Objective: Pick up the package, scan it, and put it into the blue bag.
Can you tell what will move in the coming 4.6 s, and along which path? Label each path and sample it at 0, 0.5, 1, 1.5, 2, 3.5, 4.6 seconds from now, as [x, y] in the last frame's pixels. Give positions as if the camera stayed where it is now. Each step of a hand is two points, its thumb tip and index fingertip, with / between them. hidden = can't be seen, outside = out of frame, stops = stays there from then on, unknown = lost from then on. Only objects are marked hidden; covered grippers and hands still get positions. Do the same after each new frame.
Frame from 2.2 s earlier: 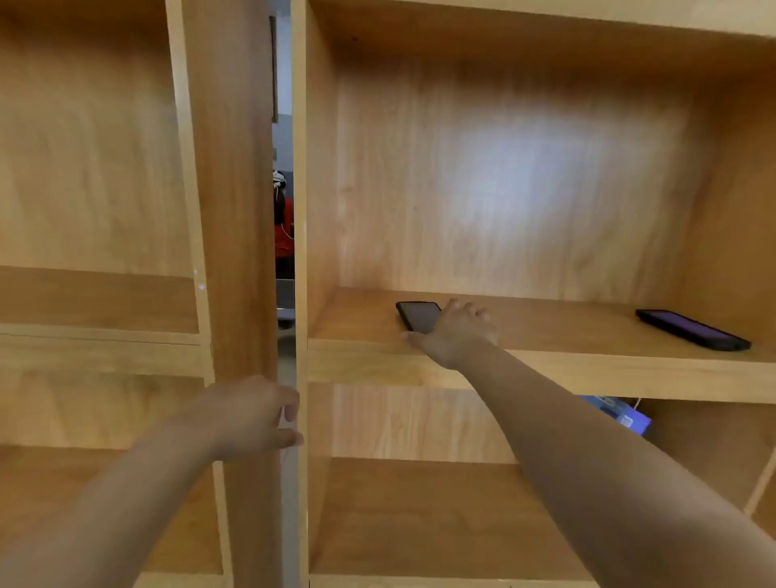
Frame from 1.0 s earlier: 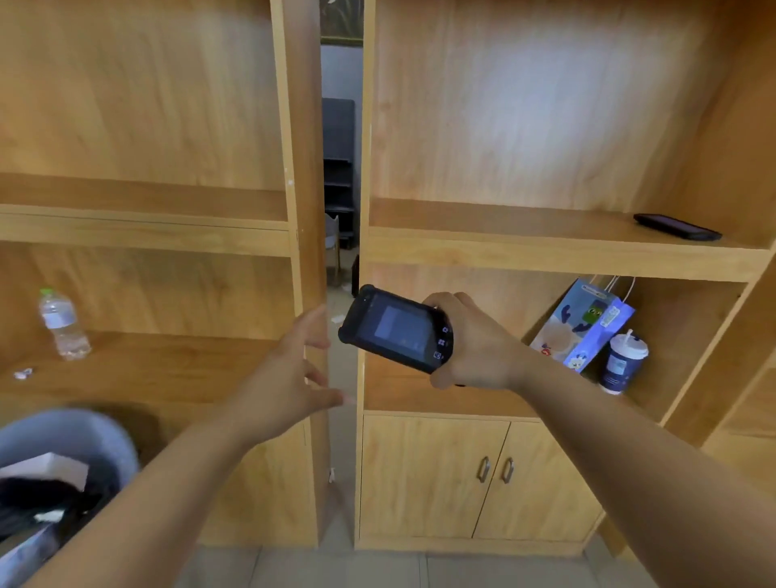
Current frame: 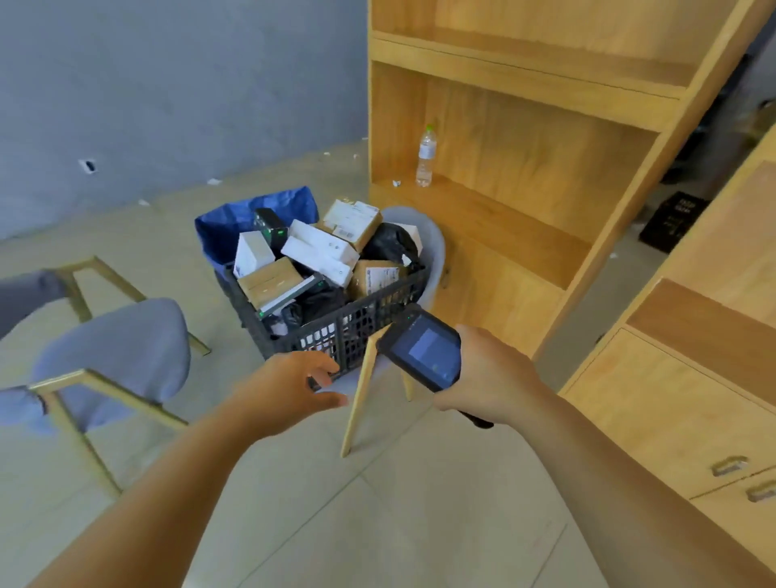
black handheld scanner: [426, 350] [259, 336] [282, 263] [294, 240] [284, 250] [266, 155] [257, 172]
white box with handwritten label: [252, 253] [252, 253] [252, 253] [250, 259] [247, 266] [249, 174] [245, 192]
left hand: [351, 397]/[344, 367] [142, 377]/[146, 360] [182, 287]/[185, 275] [238, 255]/[247, 227] [237, 253]/[256, 237] [221, 177]/[228, 173] [225, 190]/[227, 188]
right hand: [436, 403]/[451, 356] [254, 374]/[283, 334] [276, 288]/[299, 266] [278, 259]/[310, 240] [263, 266]/[297, 253] [252, 170]/[277, 153] [245, 182]/[269, 169]

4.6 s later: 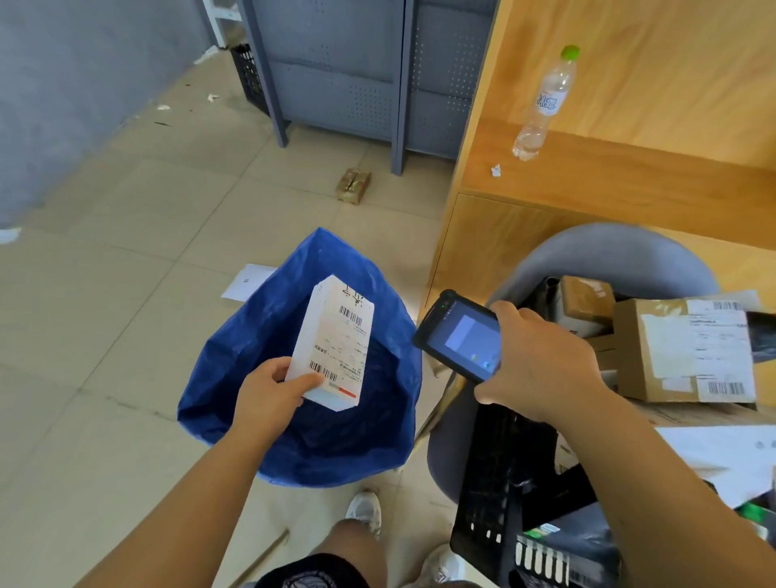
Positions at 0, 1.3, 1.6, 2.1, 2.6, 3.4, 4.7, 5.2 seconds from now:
black handheld scanner: [464, 337] [619, 565] outside outside outside outside [504, 524] [448, 491]
black box with green print: [641, 505] [641, 505] [603, 530] [624, 541] [671, 527] [583, 472] [408, 403] [313, 446]
left hand: [316, 376]/[305, 362] [452, 480]/[454, 468] [596, 555]/[594, 458] [636, 536]/[662, 482] [602, 529]/[668, 552] [540, 516]/[540, 485] [390, 449]/[376, 414] [324, 425]/[317, 420]
right hand: [471, 386]/[490, 315] outside/[679, 565] outside outside outside outside [494, 579]/[537, 510] [442, 543]/[475, 475]

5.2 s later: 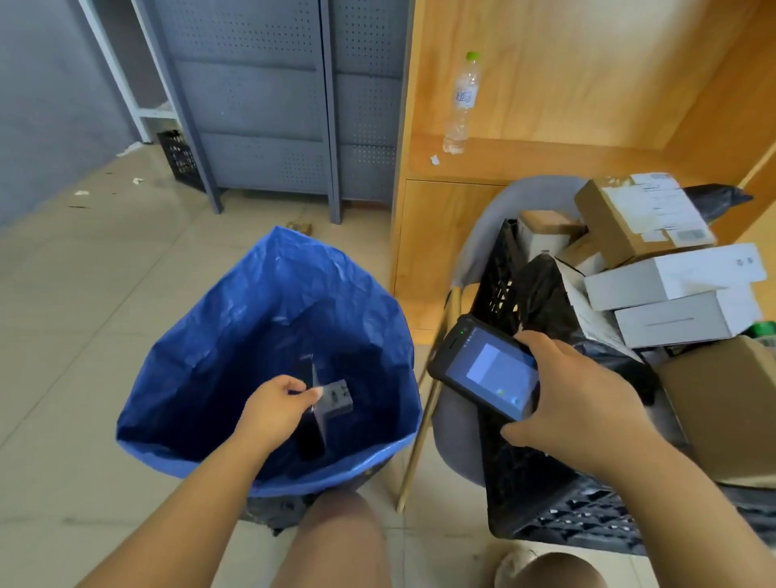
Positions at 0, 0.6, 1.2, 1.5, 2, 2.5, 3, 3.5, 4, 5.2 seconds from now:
black handheld scanner: [489, 369] [753, 373] outside outside outside [760, 381] [698, 382] [590, 366] [506, 381] outside
flat white box: [674, 275] [674, 275] [669, 275] [631, 271] [558, 283] [546, 294] [485, 278] [404, 325] [300, 436] hidden
black plastic parcel with label: [576, 313] [576, 313] [576, 313] [576, 313] [576, 313] [576, 313] [576, 313] [576, 313] [576, 313] [594, 326]
left hand: [320, 387]/[309, 389] [581, 326]/[576, 321] [665, 296]/[659, 246] [621, 293]/[639, 235] [565, 301]/[576, 296] [536, 325]/[508, 300] [476, 336]/[448, 284] [381, 353]/[361, 324] [307, 404]/[295, 416] [597, 338]/[573, 340]
right hand: [499, 430]/[512, 340] [751, 456]/outside outside outside outside [746, 459]/outside [699, 453]/[742, 358] [589, 437]/[628, 336] [509, 448]/[535, 348] outside

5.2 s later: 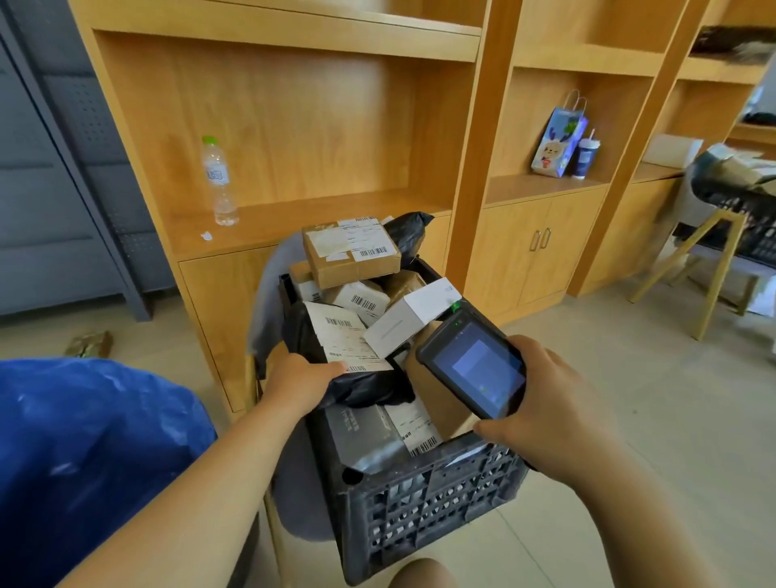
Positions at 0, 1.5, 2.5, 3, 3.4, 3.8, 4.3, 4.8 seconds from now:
black handheld scanner: [475, 363] [337, 375] [280, 417] [479, 356] [528, 336] [517, 344] [494, 345] [453, 379]
black plastic parcel with label: [343, 352] [183, 355] hidden hidden hidden hidden hidden hidden
small oblong white box: [411, 318] [411, 318] [411, 318] [411, 318] [423, 312] [415, 314] [371, 342] [316, 399]
left hand: [342, 362]/[329, 371] [179, 420]/[130, 372] [137, 489]/[130, 484] [366, 361]/[354, 345] [392, 295]/[387, 319] [393, 308]/[391, 319] [330, 339]/[331, 338] [272, 384]/[267, 396]
right hand: [475, 426]/[501, 340] [344, 442]/[361, 341] [278, 490]/[302, 379] [477, 418]/[503, 337] [521, 389]/[551, 319] [514, 397]/[539, 332] [493, 403]/[520, 329] [447, 444]/[480, 354]

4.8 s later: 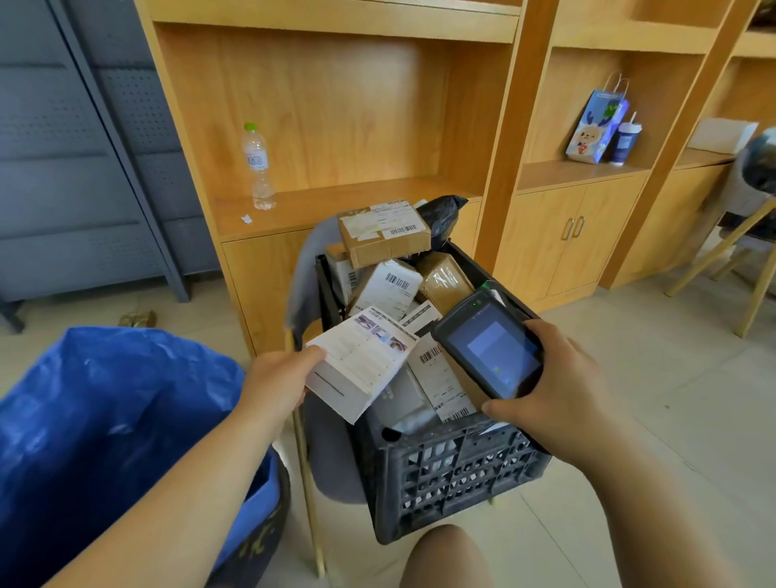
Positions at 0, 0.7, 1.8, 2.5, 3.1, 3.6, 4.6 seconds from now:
black handheld scanner: [491, 346] [503, 352] [393, 391] [302, 404] [346, 379] [537, 334] [573, 353]
small oblong white box: [360, 361] [378, 357] [265, 331] [171, 452] [173, 519] hidden hidden
brown cardboard box with torn label: [467, 382] [467, 382] [467, 382] [467, 382] [467, 382] [467, 382] [476, 354]
left hand: [318, 348]/[313, 358] [351, 351]/[341, 326] [246, 371]/[220, 351] [141, 477]/[139, 485] [214, 428]/[213, 442] [435, 325]/[424, 321] [462, 303]/[435, 309]
right hand: [485, 405]/[517, 323] [495, 411]/[531, 328] [409, 449]/[404, 355] [317, 460]/[319, 365] [353, 438]/[363, 344] [539, 394]/[561, 313] [568, 406]/[599, 340]

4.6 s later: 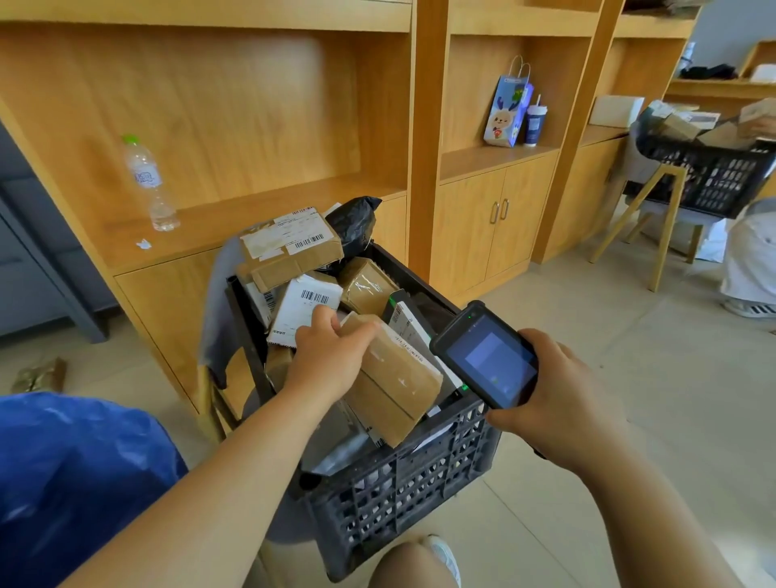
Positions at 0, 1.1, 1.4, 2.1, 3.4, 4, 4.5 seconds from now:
black handheld scanner: [487, 356] [432, 373] [385, 380] [314, 391] [438, 353] [531, 348] [525, 348]
brown cardboard box with torn label: [388, 376] [292, 349] [221, 354] [134, 403] [68, 551] hidden hidden
slim black and green box: [422, 339] [422, 339] [422, 339] [422, 339] [422, 339] [436, 362] [409, 312]
left hand: [372, 318]/[345, 328] [290, 368]/[247, 352] [240, 388]/[168, 354] [158, 436]/[75, 404] [301, 380]/[295, 366] [400, 329]/[428, 316] [377, 314]/[379, 300]
right hand: [488, 415]/[511, 339] [435, 435]/[455, 333] [399, 447]/[404, 344] [317, 470]/[340, 350] [445, 419]/[456, 330] [532, 402]/[549, 333] [522, 403]/[544, 331]

